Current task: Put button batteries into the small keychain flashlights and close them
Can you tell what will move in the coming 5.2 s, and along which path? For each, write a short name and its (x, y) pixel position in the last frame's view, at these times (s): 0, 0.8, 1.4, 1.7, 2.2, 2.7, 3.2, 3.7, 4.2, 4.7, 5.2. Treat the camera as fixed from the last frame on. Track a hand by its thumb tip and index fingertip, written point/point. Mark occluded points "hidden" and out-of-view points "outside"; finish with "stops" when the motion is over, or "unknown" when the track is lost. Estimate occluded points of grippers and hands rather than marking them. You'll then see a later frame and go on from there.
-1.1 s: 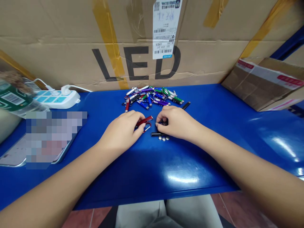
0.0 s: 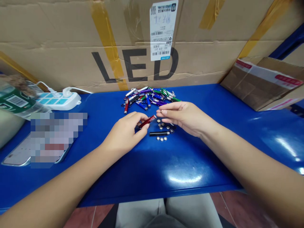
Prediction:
silver button battery: (159, 112) (155, 114) (149, 116) (150, 115) (150, 115) (151, 115) hidden hidden hidden hidden hidden
silver button battery: hidden hidden (159, 121) (158, 121) (158, 121) (157, 115) (152, 115) (150, 114) (151, 114) (151, 115) hidden
silver button battery: hidden hidden hidden hidden (158, 126) (158, 126) (158, 126) (158, 126) (157, 125) (160, 115) (153, 113)
left hand: (147, 125)/(148, 124) (154, 126)/(152, 123) (146, 123)/(147, 119) (146, 123)/(147, 120) (146, 123)/(147, 120) (146, 124)/(147, 121) (146, 125)/(148, 122) (145, 124)/(146, 120) (146, 123)/(147, 120) (148, 124)/(149, 121) (149, 125)/(150, 122)
right hand: (160, 112)/(160, 109) (160, 114)/(157, 115) (161, 122)/(160, 122) (160, 120)/(157, 120) (160, 120)/(158, 119) (157, 115)/(158, 116) (152, 117)/(152, 115) (161, 126)/(159, 124) (158, 125)/(159, 125) (159, 114)/(158, 111) (155, 114)/(158, 109)

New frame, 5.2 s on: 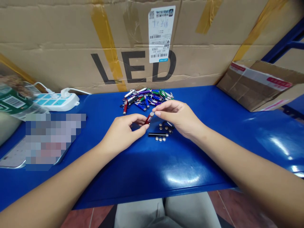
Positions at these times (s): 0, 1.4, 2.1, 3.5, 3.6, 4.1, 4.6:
red keychain flashlight: (148, 120) (141, 117) (143, 119) (146, 121) (146, 121) (145, 119) (148, 118)
flashlight end cap: hidden (148, 119) (156, 113) (157, 117) stops
silver button battery: (152, 113) (145, 113) (149, 115) hidden hidden hidden hidden
left hand: (148, 126)/(149, 122) (141, 122)/(143, 119) (143, 124)/(145, 121) (146, 124)/(149, 121) (145, 124)/(149, 120) (145, 122)/(148, 119) (144, 121)/(148, 116)
right hand: (154, 115)/(157, 110) (153, 119)/(152, 115) (158, 113)/(152, 112) (154, 116)/(159, 115) (154, 116)/(160, 118) (157, 117)/(156, 120) (153, 114)/(158, 117)

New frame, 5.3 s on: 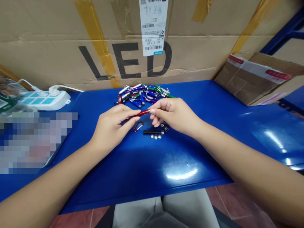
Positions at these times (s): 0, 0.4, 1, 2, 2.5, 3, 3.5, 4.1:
red keychain flashlight: (139, 114) (140, 112) (141, 115) (141, 114) (142, 117) (139, 113) (131, 106) (144, 110)
red carabiner clip: (138, 127) (138, 127) (138, 127) (138, 127) (138, 127) (138, 127) (137, 127) (152, 109)
flashlight end cap: (150, 111) (151, 110) (152, 112) (152, 112) (149, 115) (146, 110) (136, 103) (148, 105)
left hand: (137, 117)/(142, 112) (137, 115)/(141, 110) (141, 118)/(144, 114) (141, 117)/(143, 113) (142, 119)/(142, 116) (138, 115)/(138, 113) (130, 110)/(129, 106) (146, 112)/(143, 111)
right hand: (148, 111)/(152, 116) (150, 107)/(153, 116) (149, 108)/(154, 113) (149, 106)/(154, 118) (152, 115)/(151, 116) (147, 113)/(147, 110) (142, 123)/(142, 126) (151, 115)/(147, 109)

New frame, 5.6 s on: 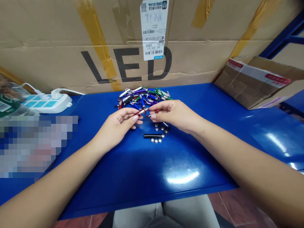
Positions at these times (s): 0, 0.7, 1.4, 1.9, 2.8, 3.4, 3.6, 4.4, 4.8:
red keychain flashlight: (139, 113) (140, 110) (135, 115) (141, 115) (141, 111) (138, 106) (137, 107) (115, 120) (114, 119)
red carabiner clip: (151, 113) (145, 117) (153, 107) (150, 108) (151, 105) (150, 105) (150, 106) (117, 124) hidden
flashlight end cap: (144, 109) (145, 105) (143, 112) (148, 112) (147, 108) (143, 103) (144, 105) (123, 122) hidden
left hand: (142, 115)/(139, 113) (141, 112)/(139, 109) (139, 117)/(138, 113) (142, 116)/(140, 114) (141, 112)/(140, 111) (137, 109)/(137, 108) (136, 108)/(134, 108) (118, 118)/(117, 118) (135, 121)/(134, 117)
right hand: (151, 117)/(149, 110) (149, 119)/(151, 119) (156, 109)/(156, 111) (153, 109)/(150, 108) (153, 106)/(152, 109) (151, 104)/(151, 110) (150, 108)/(150, 111) (163, 120)/(161, 119) (167, 122)/(163, 124)

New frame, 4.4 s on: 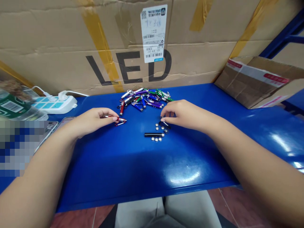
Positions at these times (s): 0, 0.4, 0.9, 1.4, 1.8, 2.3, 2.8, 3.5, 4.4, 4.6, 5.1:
black keychain flashlight: (154, 135) (154, 135) (138, 114) (140, 126) (144, 128) (144, 128) (142, 123) (138, 125) (135, 119) (139, 120) (140, 123)
red carabiner clip: (119, 124) hidden hidden hidden (121, 115) stops
flashlight end cap: (125, 121) hidden hidden hidden (118, 116) stops
silver button battery: (157, 125) (157, 125) (157, 125) (158, 125) (149, 115) (147, 118) (145, 120) (146, 123) hidden hidden hidden
silver button battery: (157, 129) (157, 129) (157, 129) (157, 129) (157, 129) (157, 129) (157, 129) (159, 127) (157, 114) (155, 116) (154, 120)
left hand: (121, 117)/(120, 117) (136, 120)/(136, 117) (136, 117)/(134, 112) (147, 123)/(145, 121) (152, 126)/(149, 122) (154, 129)/(152, 123) (149, 128)/(146, 122) (149, 128)/(148, 124) (145, 121)/(142, 117) (144, 124)/(140, 115) (147, 126)/(145, 122)
right hand: (163, 119)/(162, 119) (167, 121)/(164, 123) (158, 125)/(154, 125) (161, 124)/(158, 127) (151, 115)/(151, 114) (150, 120)/(151, 124) (157, 121)/(154, 120) (159, 124)/(157, 122) (158, 116)/(152, 112) (157, 118)/(150, 112) (155, 121)/(148, 122)

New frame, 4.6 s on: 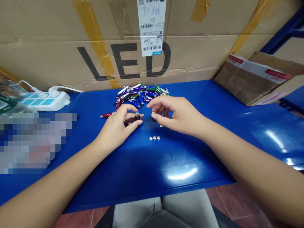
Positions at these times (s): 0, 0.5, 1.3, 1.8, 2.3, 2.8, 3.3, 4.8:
black keychain flashlight: (136, 118) (137, 121) (137, 119) (137, 118) (145, 119) (144, 119) (141, 120) (140, 120)
silver button battery: (153, 114) (151, 117) (155, 118) (153, 113) (149, 113) (147, 114) (144, 118) (143, 114)
left hand: (141, 122)/(137, 113) (144, 124)/(143, 120) (134, 120)/(138, 121) (142, 120)/(143, 116) (148, 124)/(149, 118) (148, 125)/(148, 118) (144, 122)/(145, 118) (143, 123)/(144, 118)
right hand: (155, 115)/(147, 110) (153, 119)/(146, 120) (156, 117)/(150, 119) (151, 115)/(152, 113) (150, 113)/(151, 109) (151, 114)/(148, 118) (155, 117)/(152, 118) (144, 116)/(140, 112)

